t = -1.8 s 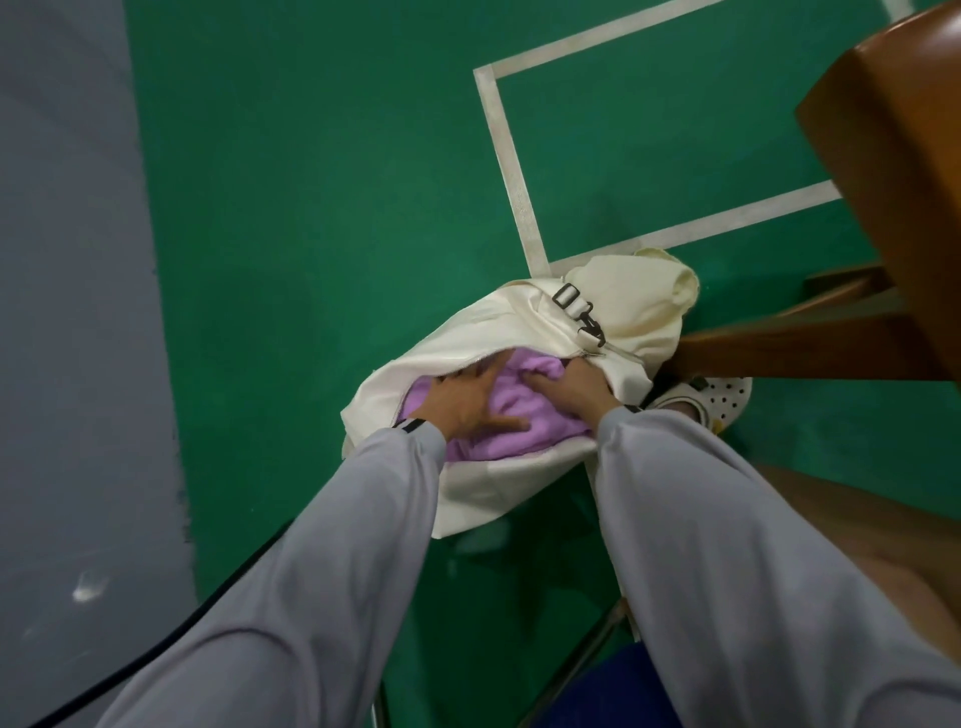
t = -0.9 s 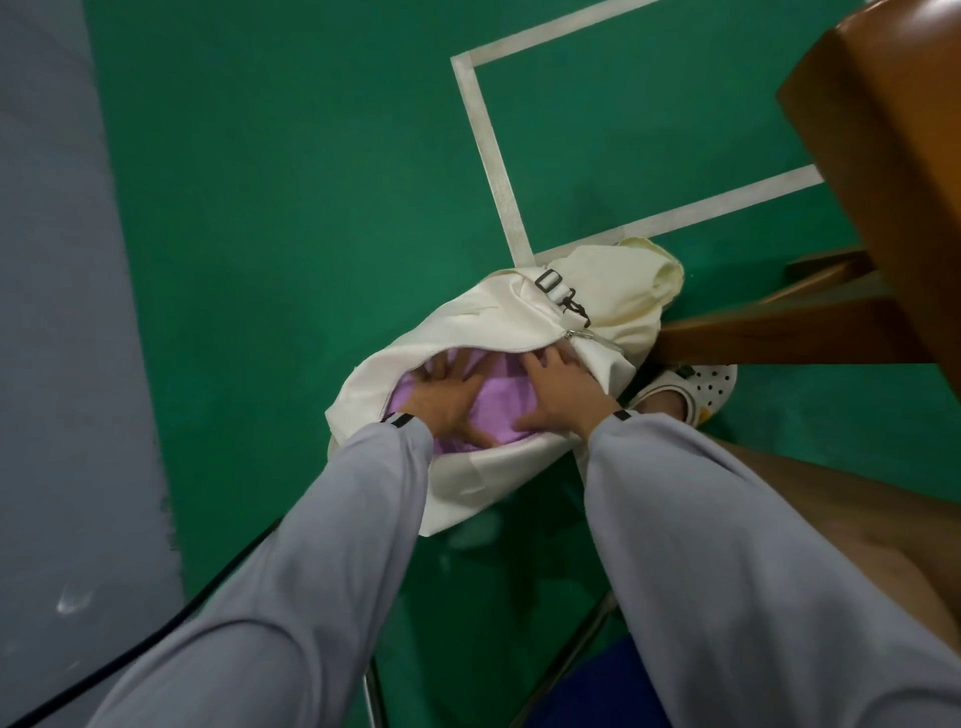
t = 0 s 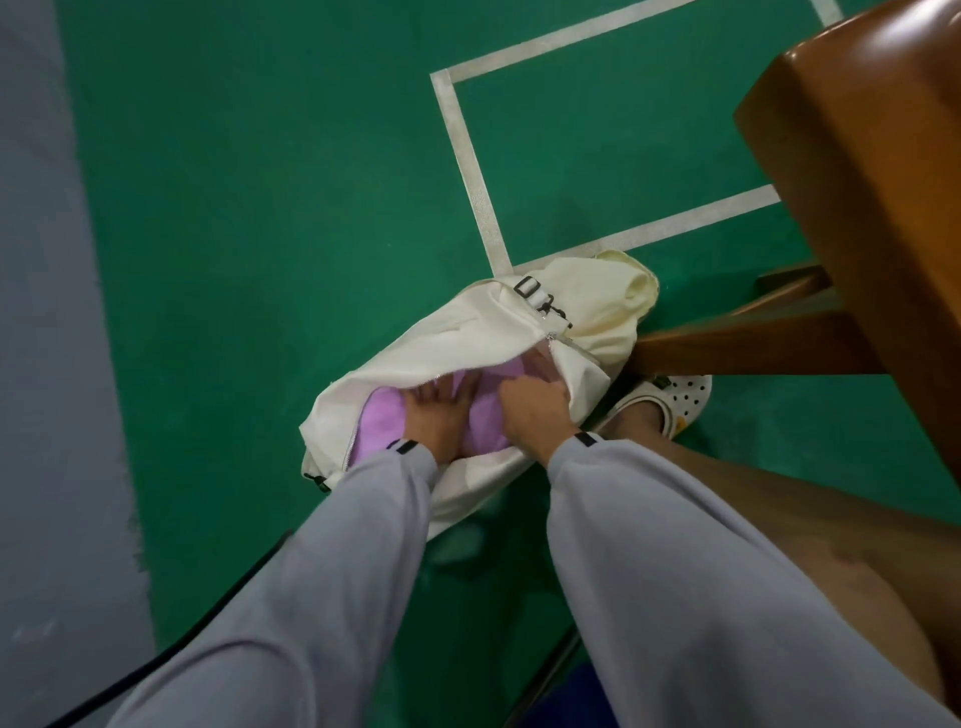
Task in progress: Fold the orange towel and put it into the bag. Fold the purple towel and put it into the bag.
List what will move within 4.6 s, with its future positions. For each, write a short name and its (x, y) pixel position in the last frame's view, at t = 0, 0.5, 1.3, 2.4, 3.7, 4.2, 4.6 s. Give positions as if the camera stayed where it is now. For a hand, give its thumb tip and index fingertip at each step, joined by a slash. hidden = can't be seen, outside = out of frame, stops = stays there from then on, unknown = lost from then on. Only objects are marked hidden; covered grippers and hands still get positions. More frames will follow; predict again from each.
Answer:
purple towel: (451, 416) (461, 416) (458, 414) (561, 514) hidden hidden hidden
left hand: (478, 443)/(468, 366) (510, 394)/(499, 386) (491, 438)/(489, 373) (844, 355)/(813, 308) unknown
right hand: (516, 402)/(512, 392) (514, 426)/(509, 413) (514, 405)/(509, 401) (837, 383)/(835, 301) unknown

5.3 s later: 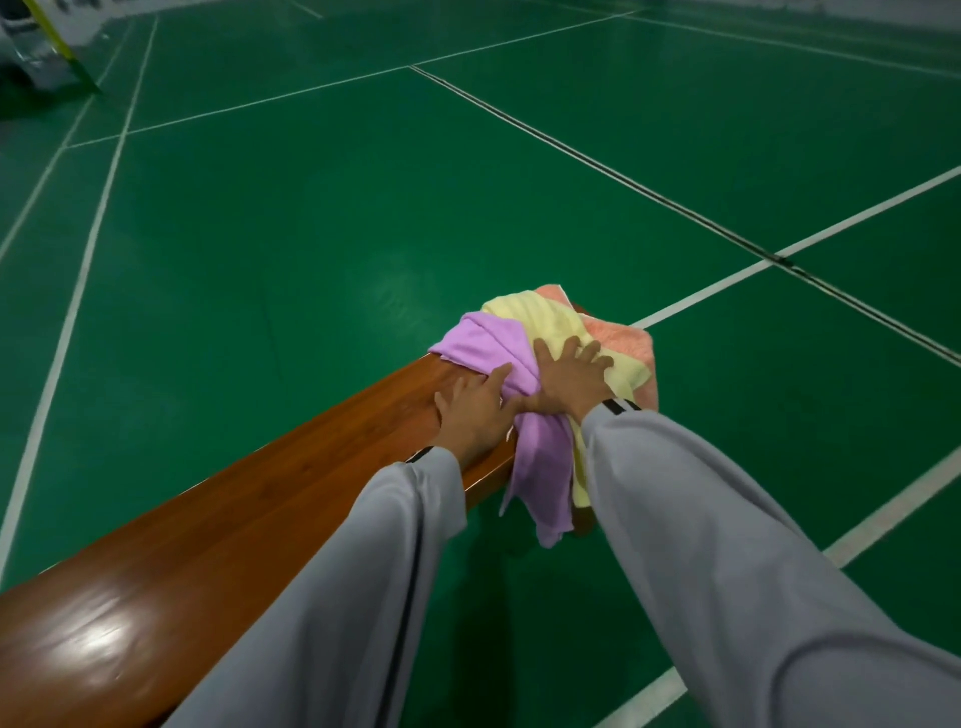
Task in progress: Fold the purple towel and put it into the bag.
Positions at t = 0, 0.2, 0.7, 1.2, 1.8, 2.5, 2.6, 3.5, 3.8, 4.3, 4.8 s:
purple towel: (529, 405) (510, 414) (304, 567) outside outside outside outside outside outside outside outside
yellow towel: (568, 348) (542, 351) (377, 456) (320, 513) (338, 559) stops
orange towel: (620, 344) (608, 352) (457, 457) (397, 668) stops
pale pink towel: hidden hidden hidden (137, 554) outside stops
left hand: (526, 390)/(509, 366) (496, 386)/(488, 366) (317, 441)/(291, 459) (124, 463)/(178, 456) outside outside outside outside/(48, 507) outside/(6, 451) outside outside
right hand: (504, 404)/(545, 341) (490, 407)/(519, 357) (308, 531)/(335, 459) (189, 501)/(253, 494) outside outside outside outside outside outside/(25, 416) outside/(2, 306)

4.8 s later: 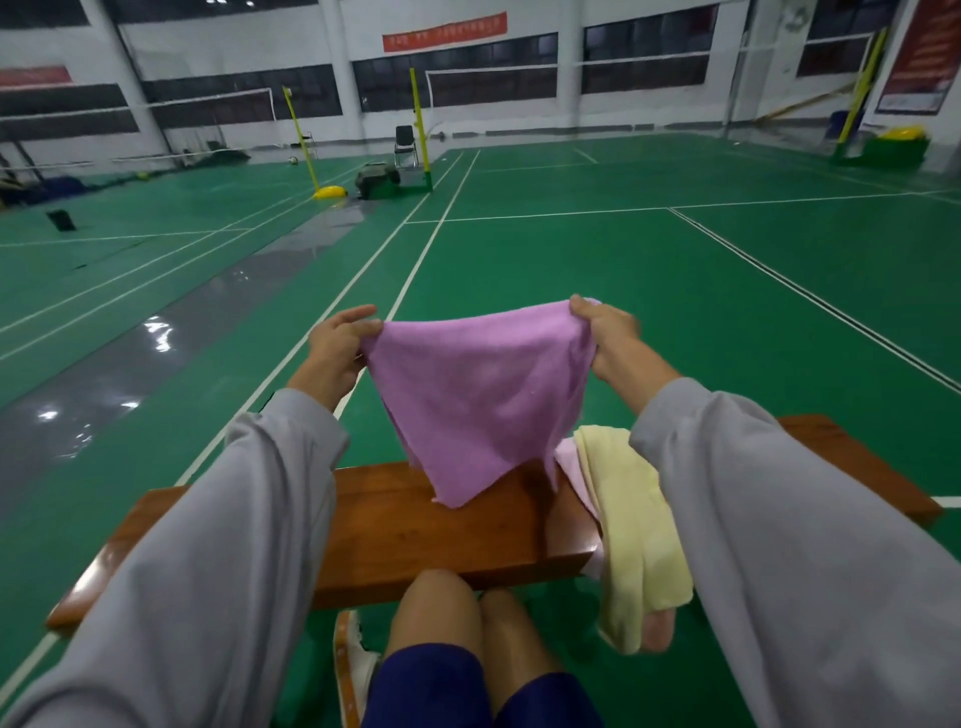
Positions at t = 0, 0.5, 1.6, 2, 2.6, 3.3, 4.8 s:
purple towel: (480, 393) (482, 400) (460, 390) (449, 397) (442, 369) (483, 526) (433, 501)
left hand: (383, 331)/(378, 315) (372, 333)/(378, 336) (347, 324)/(351, 329) (336, 341)/(344, 339) (328, 332)/(325, 327) (383, 505)/(381, 511) (400, 489)/(387, 503)
right hand: (562, 306)/(567, 308) (566, 331)/(582, 325) (576, 319)/(565, 317) (542, 320)/(540, 323) (548, 294)/(551, 301) (565, 488)/(576, 489) (457, 455)/(464, 445)

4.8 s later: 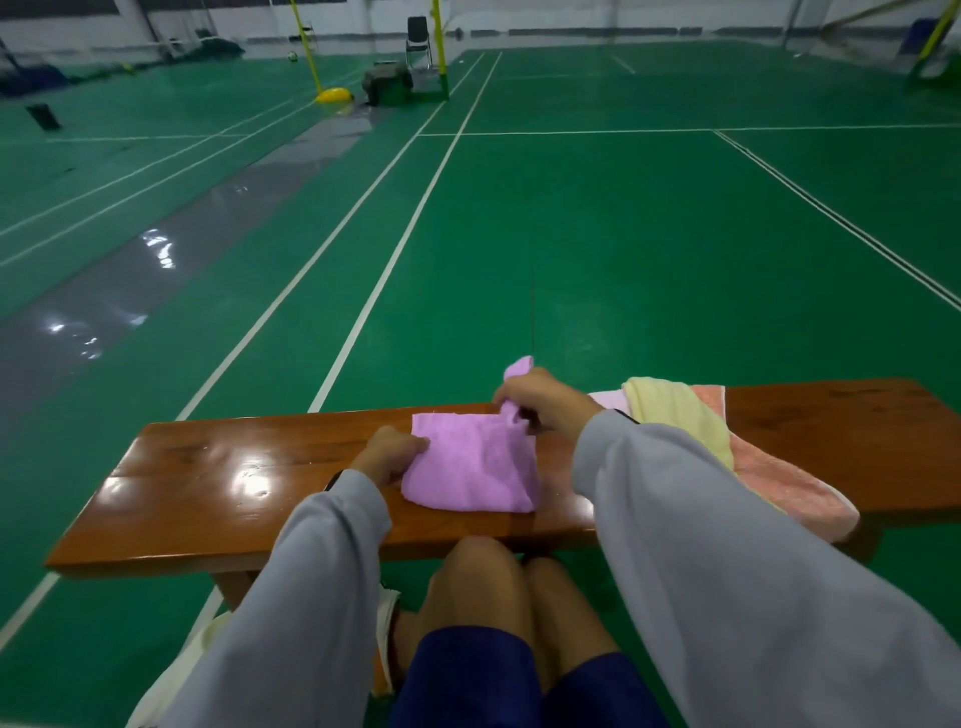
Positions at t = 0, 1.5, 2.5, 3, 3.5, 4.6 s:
yellow towel: (679, 420) (679, 420) (899, 497) outside (900, 361) (700, 367)
left hand: (430, 441)/(414, 454) (446, 446)/(440, 413) (677, 411)/(667, 420) (664, 317)/(685, 347) (670, 297)/(684, 315) (522, 249)/(564, 265)
right hand: (500, 408)/(508, 397) (546, 436)/(573, 403) (708, 428)/(704, 428) (701, 368)/(688, 385) (669, 228)/(644, 273) (687, 210)/(646, 225)

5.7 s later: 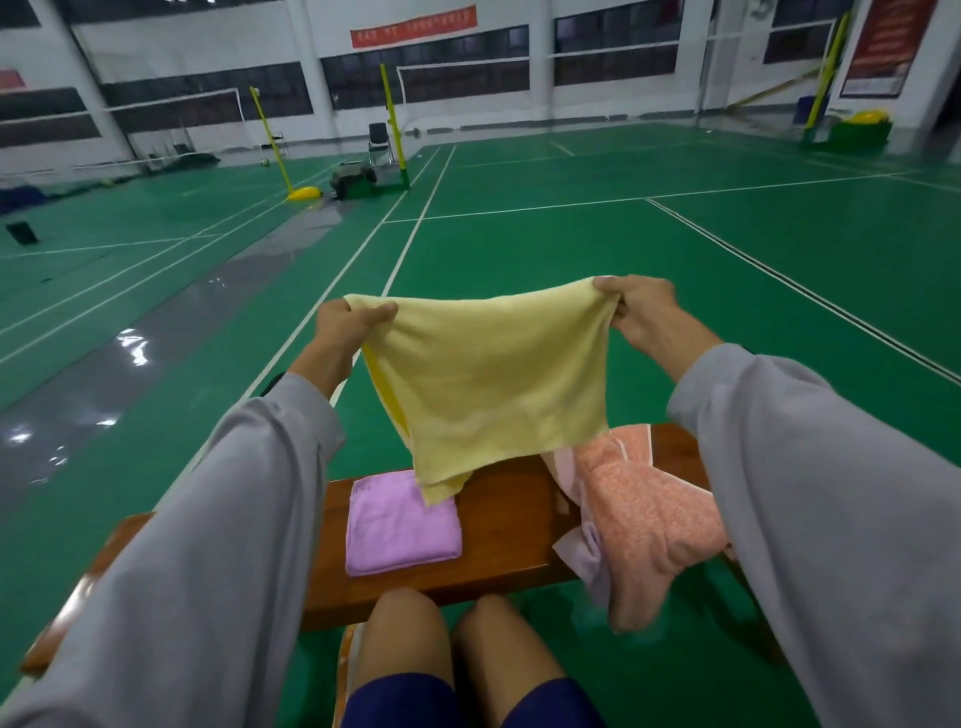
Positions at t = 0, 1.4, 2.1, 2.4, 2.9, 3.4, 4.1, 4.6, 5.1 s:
yellow towel: (490, 380) (513, 400) (524, 365) (541, 362) (531, 361) (507, 373) (503, 361) (470, 369) (429, 340)
left hand: (397, 312)/(376, 317) (380, 320)/(397, 300) (380, 285)/(386, 287) (399, 288)/(412, 287) (377, 279)/(391, 276) (355, 283)/(377, 276) (369, 269)/(369, 274) (341, 281)/(339, 287) (289, 285)/(287, 296)
right hand: (589, 290)/(606, 281) (634, 308)/(616, 295) (673, 258)/(666, 259) (680, 269)/(687, 261) (638, 272)/(666, 246) (615, 283)/(621, 279) (628, 266)/(628, 263) (592, 261)/(584, 260) (556, 259)/(549, 259)

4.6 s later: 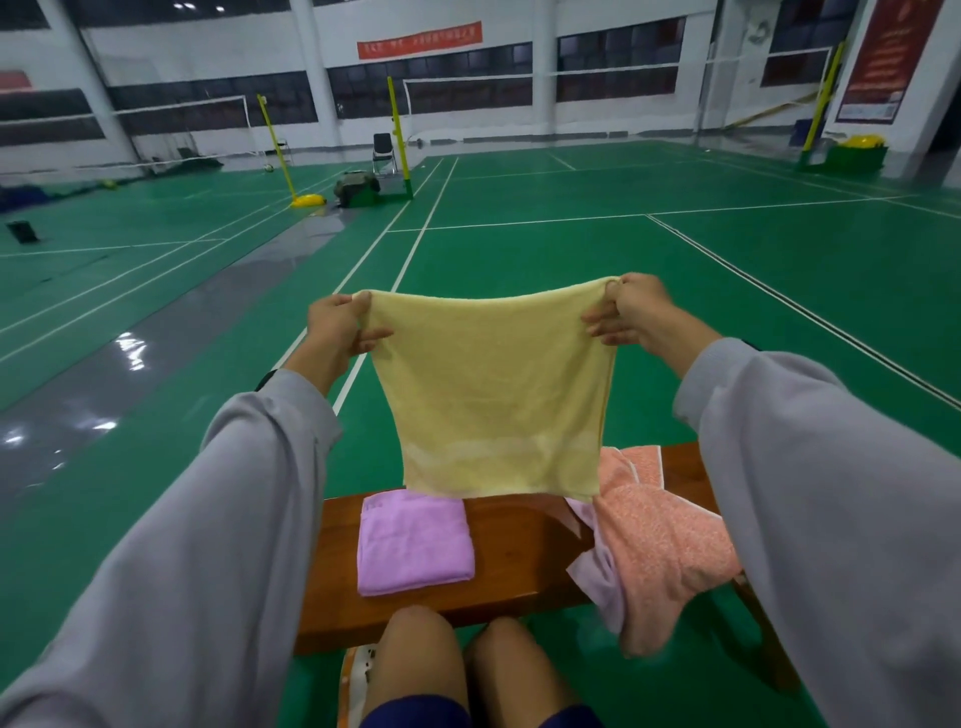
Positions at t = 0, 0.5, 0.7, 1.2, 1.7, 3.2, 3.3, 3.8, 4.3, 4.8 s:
yellow towel: (493, 390) (455, 362) (478, 432) (490, 543) (489, 515) (425, 521) (424, 521) (429, 525) (421, 519) (395, 472)
left hand: (367, 299)/(364, 305) (319, 303)/(317, 315) (340, 379)/(337, 388) (378, 513)/(374, 521) (385, 444)/(381, 449) (368, 509)/(365, 509) (372, 499)/(365, 500) (426, 507)/(376, 493) (388, 476)/(376, 510) (379, 461)/(398, 481)
right hand: (617, 287)/(608, 285) (583, 285)/(576, 285) (597, 360)/(595, 361) (599, 525)/(599, 528) (580, 463)/(575, 470) (401, 491)/(417, 474) (381, 492)/(411, 484) (444, 503)/(466, 504) (432, 502)/(453, 498) (392, 451)/(410, 443)

